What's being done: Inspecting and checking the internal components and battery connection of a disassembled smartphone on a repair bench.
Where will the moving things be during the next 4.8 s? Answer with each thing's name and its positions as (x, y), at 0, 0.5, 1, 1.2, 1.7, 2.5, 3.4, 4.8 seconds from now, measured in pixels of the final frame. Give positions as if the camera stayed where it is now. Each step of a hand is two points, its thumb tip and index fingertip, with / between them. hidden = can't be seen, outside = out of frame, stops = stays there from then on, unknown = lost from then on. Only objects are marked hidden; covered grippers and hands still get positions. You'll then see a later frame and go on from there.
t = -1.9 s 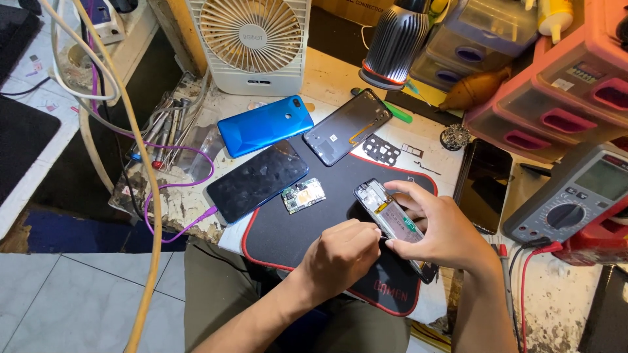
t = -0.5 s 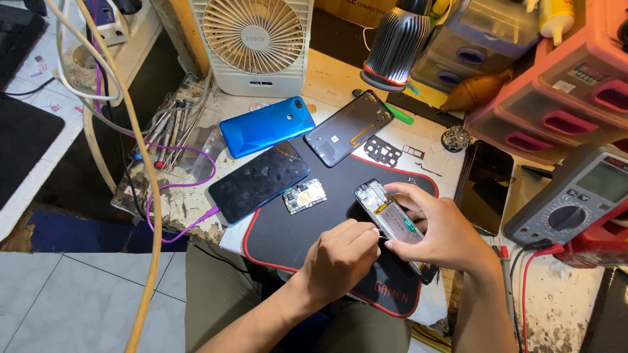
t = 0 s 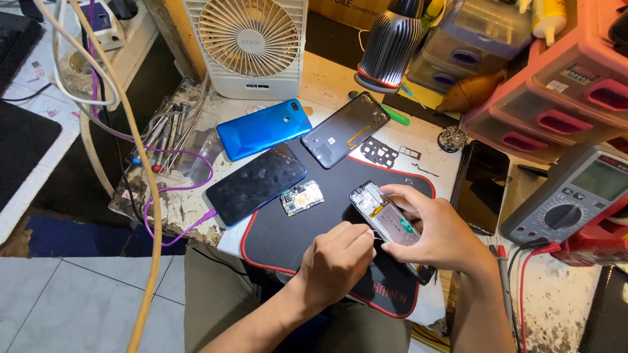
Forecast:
small thin metal pry blade: (378, 239) (375, 238) (380, 246) (373, 235) (369, 228) (375, 225) (373, 222) (378, 221)
left hand: (367, 237)/(362, 249) (363, 237)/(356, 257) (371, 251)/(369, 256) (367, 240)/(366, 240) (364, 235)/(363, 235) (368, 226)/(365, 234) (369, 223)/(366, 230) (367, 226)/(373, 223)
right hand: (385, 248)/(379, 193) (386, 251)/(378, 195) (386, 252)/(378, 196) (387, 249)/(381, 195) (398, 235)/(386, 191) (388, 246)/(381, 192) (393, 249)/(384, 191) (388, 243)/(388, 191)

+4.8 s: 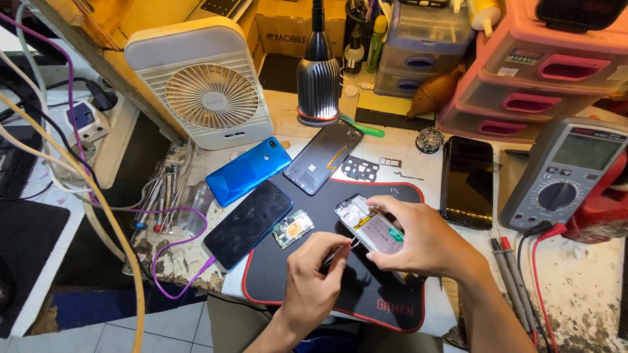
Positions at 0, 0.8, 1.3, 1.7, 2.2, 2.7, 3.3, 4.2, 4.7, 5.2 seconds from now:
left hand: (345, 248)/(350, 244) (345, 244)/(348, 249) (348, 243)/(349, 250) (351, 247)/(353, 254) (350, 243)/(351, 249) (350, 244)/(351, 250) (353, 248)/(353, 255) (353, 250)/(353, 257) (346, 242)/(346, 248) (344, 242)/(346, 247)
right hand: (372, 260)/(365, 208) (355, 255)/(366, 213) (357, 253)/(369, 215) (357, 254)/(369, 214) stops

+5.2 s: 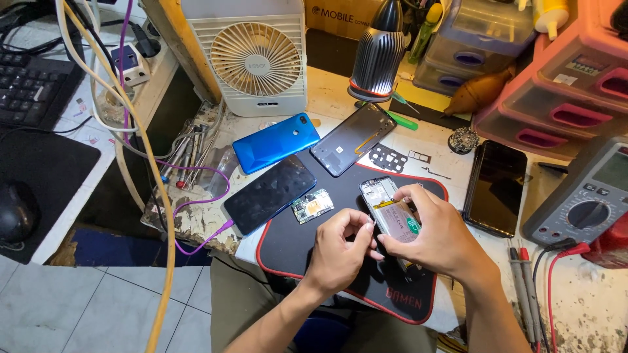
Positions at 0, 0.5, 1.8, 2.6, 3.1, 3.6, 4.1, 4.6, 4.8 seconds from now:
small thin metal pry blade: (374, 223) (372, 211) (376, 206) (370, 207) (370, 205) (373, 206) (366, 206) (372, 204) (363, 205)
left hand: (369, 225)/(370, 230) (366, 216)/(371, 214) (368, 209)/(375, 209) (365, 210)/(370, 211) (363, 206)/(368, 205) (365, 208)/(372, 206) (362, 210)/(367, 211) (366, 207)/(369, 208) (361, 209)/(365, 213)
right hand: (384, 241)/(395, 204) (389, 235)/(400, 195) (389, 237)/(398, 197) (382, 237)/(399, 200) (380, 238)/(399, 196) (383, 236)/(399, 195) (378, 239)/(397, 192) (391, 239)/(403, 195) (396, 233)/(403, 196)

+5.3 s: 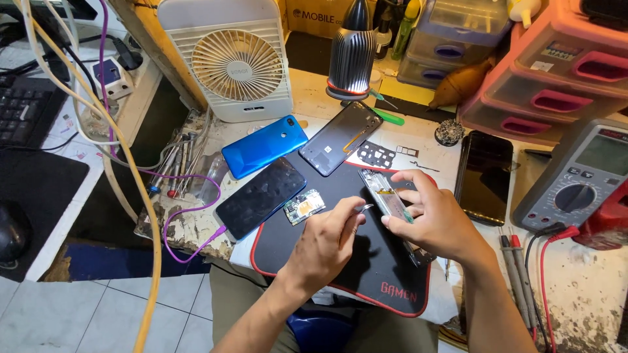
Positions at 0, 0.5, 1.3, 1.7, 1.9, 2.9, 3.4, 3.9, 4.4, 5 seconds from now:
small thin metal pry blade: (366, 207) (371, 213) (373, 217) (382, 225) (383, 218) (388, 226) (388, 225) (381, 219) stops
left hand: (361, 219)/(364, 206) (366, 223)/(366, 222) (365, 230)/(367, 228) (377, 233)/(377, 227) (380, 225)/(385, 228) (384, 231)/(385, 235) (384, 230)/(390, 234) (379, 223)/(383, 233) (373, 230)/(379, 235) (375, 228)/(383, 229)
right hand: (385, 223)/(392, 184) (382, 228)/(387, 187) (385, 233)/(387, 190) (391, 229)/(389, 189) (398, 232)/(392, 187) (394, 226)/(389, 189) (395, 229)/(391, 189) (390, 230)/(388, 187) (390, 239)/(390, 184) (390, 242)/(389, 188)

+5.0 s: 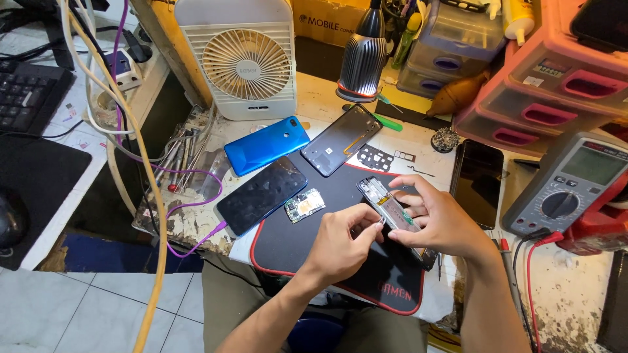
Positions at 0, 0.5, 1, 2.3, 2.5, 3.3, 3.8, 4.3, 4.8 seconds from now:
small thin metal pry blade: (382, 221) (382, 231) (383, 229) (385, 234) (384, 234) (390, 236) (392, 238) (393, 235) (390, 226)
left hand: (377, 225)/(384, 227) (379, 234)/(384, 245) (381, 231)/(385, 244) (384, 238)/(389, 252) (383, 235)/(390, 250) (386, 238)/(390, 248) (392, 241)/(398, 249) (388, 240)/(390, 248) (387, 231)/(394, 234)

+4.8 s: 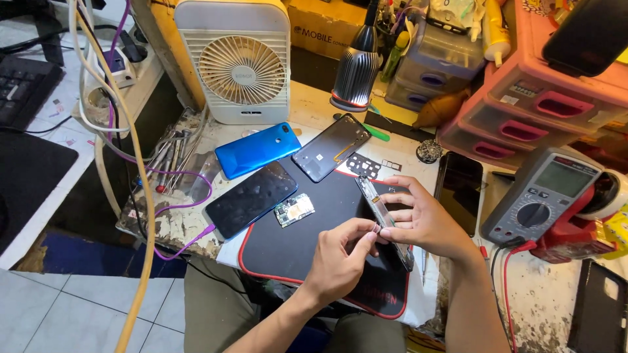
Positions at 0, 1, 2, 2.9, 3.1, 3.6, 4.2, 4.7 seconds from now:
small thin metal pry blade: (377, 229) (363, 229) (365, 230) (362, 220) (362, 220) (357, 211) (361, 218) (354, 210)
left hand: (374, 234)/(380, 237) (358, 232)/(367, 234) (361, 234)/(368, 242) (358, 225)/(366, 228) (357, 224)/(365, 229) (351, 215)/(360, 218) (355, 222)/(361, 224) (346, 213)/(356, 214)
right hand: (381, 234)/(383, 185) (368, 237)/(380, 174) (371, 239)/(385, 173) stops

